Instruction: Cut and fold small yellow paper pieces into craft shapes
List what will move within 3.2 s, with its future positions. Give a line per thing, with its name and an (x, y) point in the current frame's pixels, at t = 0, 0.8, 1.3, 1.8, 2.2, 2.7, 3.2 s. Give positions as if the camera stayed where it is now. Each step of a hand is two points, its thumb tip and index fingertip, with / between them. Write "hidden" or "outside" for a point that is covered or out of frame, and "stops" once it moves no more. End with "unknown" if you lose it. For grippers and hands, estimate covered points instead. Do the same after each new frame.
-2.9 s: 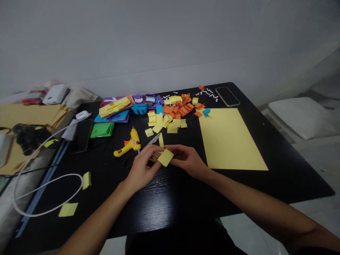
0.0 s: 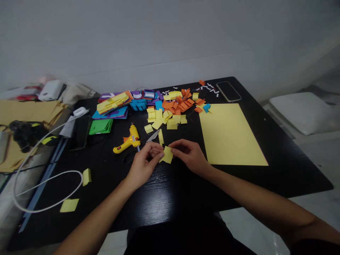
right hand: (170, 150)/(168, 148) (169, 154)/(168, 151) (170, 157)/(168, 157) (168, 156)/(167, 154) (169, 156)/(167, 154) (169, 156)/(167, 155) (168, 157)/(165, 151)

